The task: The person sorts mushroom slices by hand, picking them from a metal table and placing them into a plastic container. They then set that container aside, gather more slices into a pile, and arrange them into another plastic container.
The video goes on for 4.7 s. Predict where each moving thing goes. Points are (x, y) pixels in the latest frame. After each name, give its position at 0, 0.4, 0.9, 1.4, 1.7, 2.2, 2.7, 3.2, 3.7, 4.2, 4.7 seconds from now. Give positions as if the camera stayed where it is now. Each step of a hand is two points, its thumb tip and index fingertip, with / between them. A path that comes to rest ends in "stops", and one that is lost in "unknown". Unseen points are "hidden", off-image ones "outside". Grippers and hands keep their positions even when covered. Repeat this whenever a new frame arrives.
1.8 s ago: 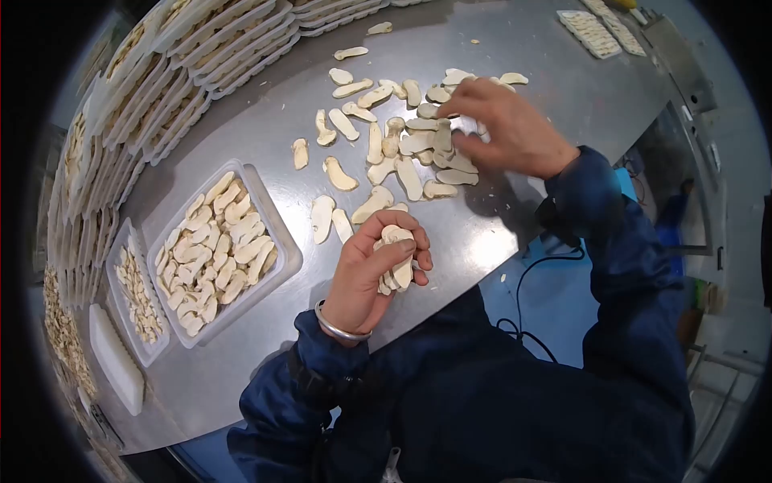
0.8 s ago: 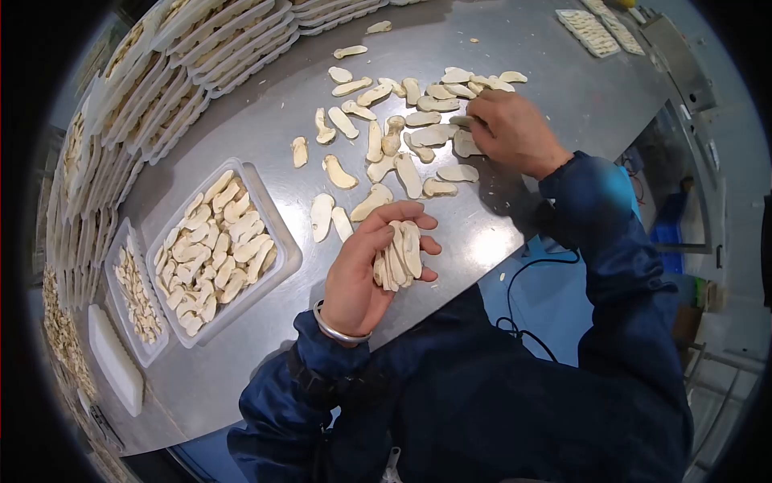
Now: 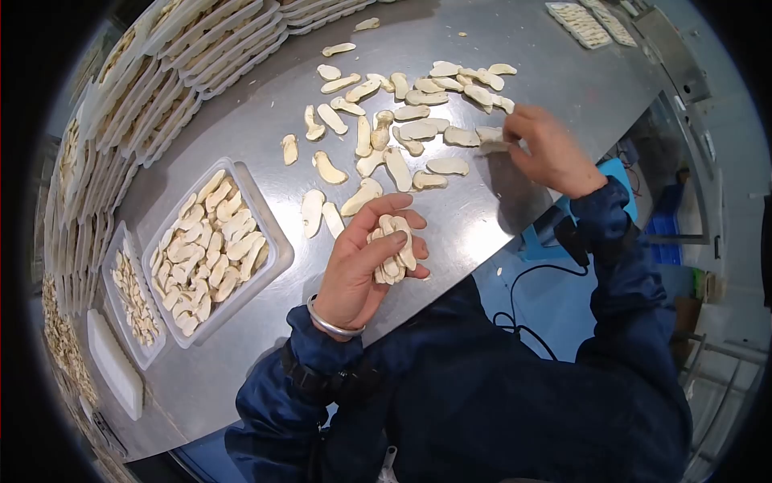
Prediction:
bunch of mushroom slices: (393, 249) (390, 248) (392, 250) (400, 255) (422, 278) (394, 255) (386, 244) (387, 245) (374, 247) (377, 249) (352, 241)
flat mushroom slice: (462, 136) (462, 136) (462, 136) (461, 140) (478, 144) (433, 128) (397, 225) hidden hidden hidden hidden
long mushroom slice: (340, 83) (340, 83) (340, 83) (340, 83) (340, 83) (340, 83) (340, 83) (340, 83) (340, 83) (342, 85) (353, 104)
left hand: (401, 235)/(409, 199) (400, 233)/(409, 202) (405, 239)/(413, 206) (418, 250)/(427, 215) (445, 277)/(460, 250) (408, 237)/(419, 214) (385, 219)/(399, 190) (396, 230)/(404, 192) (389, 225)/(402, 197) (391, 226)/(404, 199) (340, 206)/(361, 177)
right hand: (512, 139)/(512, 133) (440, 134)/(437, 117) (487, 95)/(487, 88) (475, 139)/(478, 137) (489, 128)/(492, 124) (448, 132)/(452, 121) (425, 166)/(418, 147) (395, 71)/(386, 66) (362, 85)/(364, 78) (354, 85)/(358, 75) (361, 102)/(361, 104)

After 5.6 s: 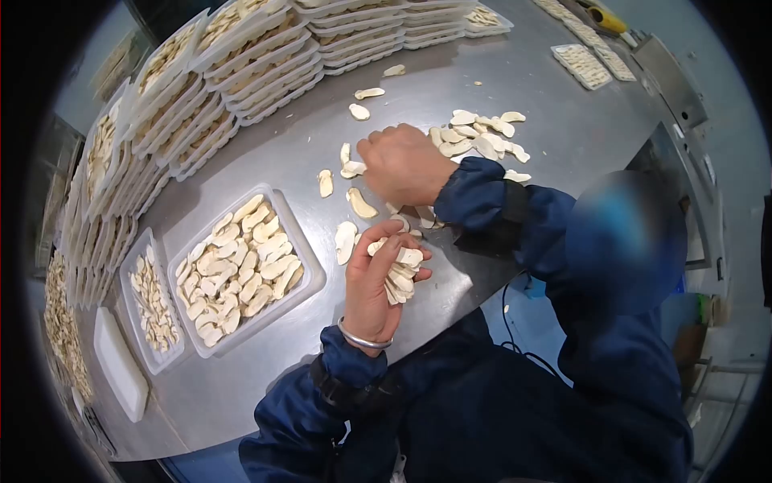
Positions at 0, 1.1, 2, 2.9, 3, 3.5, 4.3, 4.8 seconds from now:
bunch of mushroom slices: (401, 268) (387, 271) (242, 144) (238, 161) stops
short mushroom slice: (326, 182) (326, 182) (326, 182) (331, 178) (327, 180) (332, 182) (399, 281) (401, 315)
left hand: (391, 241)/(400, 224) (372, 241)/(381, 215) (266, 146)/(262, 123) (328, 189)/(325, 172) (325, 191)/(320, 175) (327, 192)/(327, 175) (387, 283)/(397, 273) (201, 325)/(187, 304)
right hand: (376, 169)/(376, 159) (498, 200)/(506, 193) (505, 216)/(502, 204) (507, 215)/(504, 207) (507, 214)/(505, 208) (507, 215)/(505, 208) (495, 238)/(489, 228) (441, 300)/(418, 289)

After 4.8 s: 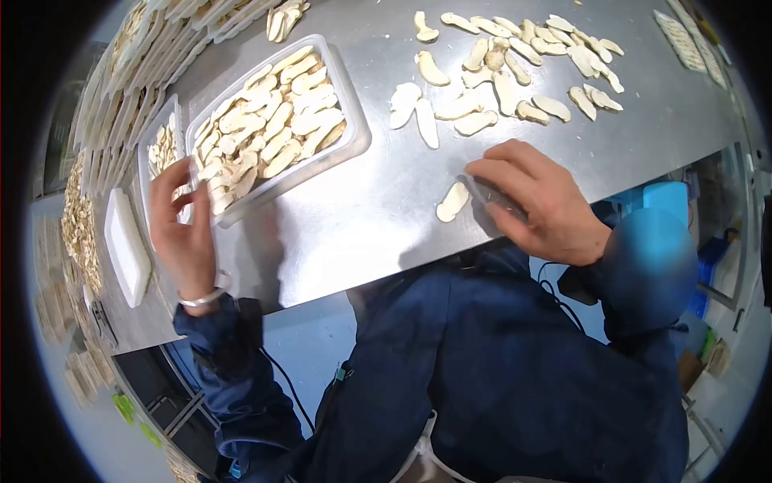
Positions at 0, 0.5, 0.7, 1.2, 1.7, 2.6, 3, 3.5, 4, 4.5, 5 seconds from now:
large plastic tray of mushroom slices: (273, 127) (273, 127) (273, 127) (272, 124) (305, 182) (369, 193) (369, 190) (368, 176) (365, 165) stops
short mushroom slice: (452, 202) (444, 199) (453, 187) (422, 196) (408, 55) (242, 179) (248, 176) (251, 169) stops
left hand: (204, 185)/(192, 160) (181, 201)/(177, 188) (187, 214)/(180, 207) (200, 211)/(196, 205) (243, 274)/(231, 254) (284, 247)/(263, 213) (285, 245)/(264, 213) (284, 246)/(260, 212) (270, 236)/(248, 205) stops
right hand: (504, 197)/(483, 174) (473, 203)/(458, 185) (481, 190)/(469, 170) (448, 201)/(443, 176) (436, 69)/(434, 58) (266, 167)/(253, 154) (274, 169)/(259, 154) (363, 33)/(349, 17) (580, 117)/(579, 98) (554, 116)/(558, 105) (554, 136)/(552, 118)

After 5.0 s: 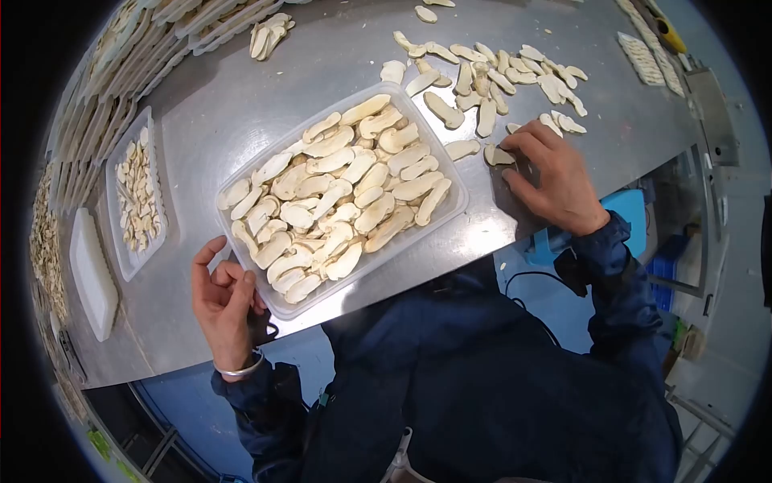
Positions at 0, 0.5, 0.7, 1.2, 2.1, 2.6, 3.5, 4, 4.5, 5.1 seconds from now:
large plastic tray of mushroom slices: (338, 197) (342, 221) (336, 231) (334, 227) (330, 221) (337, 211) (349, 207) (335, 226) (329, 230) (347, 210)
brown-edged mushroom slice: (499, 156) (430, 155) (273, 215) (242, 220) (217, 212) (217, 212) (217, 212) hidden hidden hidden
oval mushroom slice: (426, 13) (426, 13) (426, 13) (426, 13) (426, 13) (427, 8) (431, 16) (265, 205) (261, 207) (232, 223)
left hand: (249, 271)/(225, 238) (269, 278)/(243, 241) (284, 276)/(258, 239) unknown
right hand: (515, 165)/(513, 150) (458, 166)/(458, 145) (318, 202)/(311, 184) (279, 203)/(269, 193) (490, 42)/(491, 40) (439, 11)/(449, 5) (439, 22)/(447, 13) (286, 207)/(273, 187) (282, 208)/(264, 193) (580, 80)/(581, 78)

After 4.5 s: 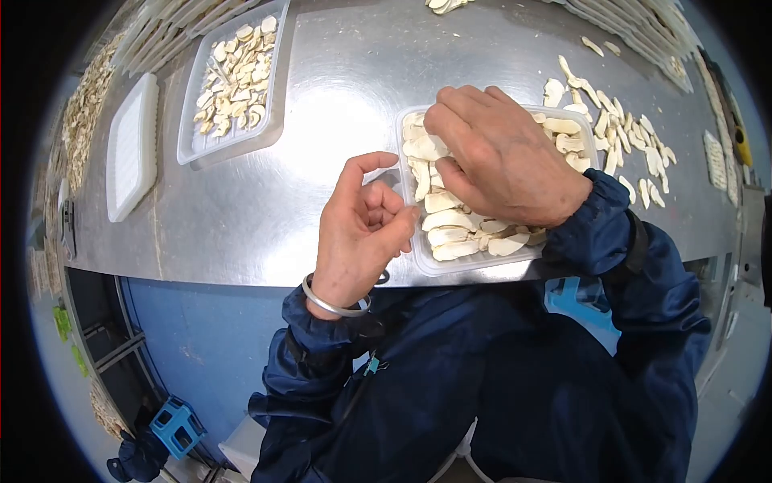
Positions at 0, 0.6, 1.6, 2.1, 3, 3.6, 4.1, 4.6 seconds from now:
large plastic tray of mushroom slices: (489, 198) (482, 186) (459, 181) (461, 181) (459, 178) (466, 180) (470, 181) (448, 189)
oval mushroom slice: (426, 146) (388, 146) (388, 146) (388, 146) (388, 146) (388, 146) (388, 146) hidden
slender mushroom slice: (592, 46) (592, 46) (592, 46) (592, 46) (592, 46) (592, 46) (595, 50) (401, 153)
left hand: (417, 214)/(397, 167) (378, 209)/(356, 161) (356, 210)/(334, 162) (358, 210)/(334, 162) (357, 209)/(332, 162) (357, 210)/(335, 165) (361, 211)/(339, 166) (372, 210)/(352, 168)
right hand: (454, 157)/(448, 136) (675, 166)/(676, 164) (638, 150)/(637, 139) (618, 143)/(625, 134) (648, 106)/(646, 97) (608, 96)/(611, 88) (606, 59)/(607, 55) (434, 161)/(433, 146)

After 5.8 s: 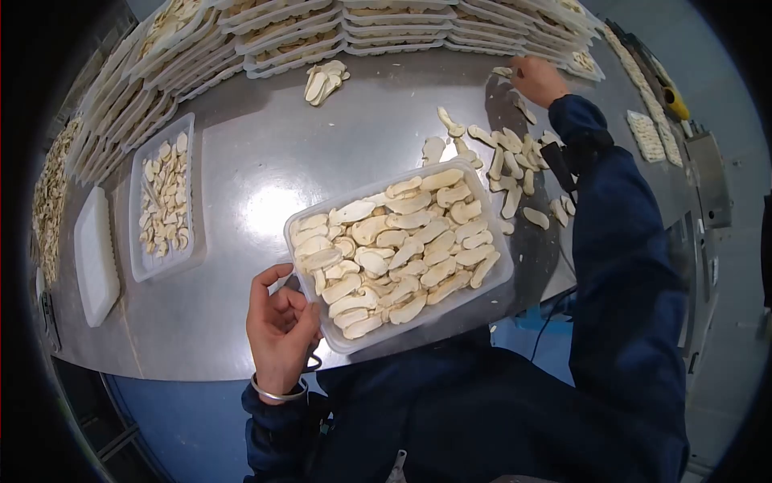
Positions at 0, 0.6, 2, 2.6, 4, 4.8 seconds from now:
large plastic tray of mushroom slices: (397, 254) (395, 252) (395, 256) (382, 272) (393, 248) (388, 248)
small mushroom slice: (503, 71) (503, 73) (479, 99) (338, 259) (301, 274) (301, 274)
left hand: (315, 305)/(290, 269) (314, 305)/(290, 269) (319, 304)/(293, 268) (321, 304)/(298, 267) (308, 302)/(282, 267) (304, 302)/(275, 267)
right hand: (516, 77)/(507, 64) (512, 76)/(509, 65) (489, 106)/(490, 95) (353, 278)/(347, 262) (592, 203)/(590, 199) (543, 190)/(547, 178)

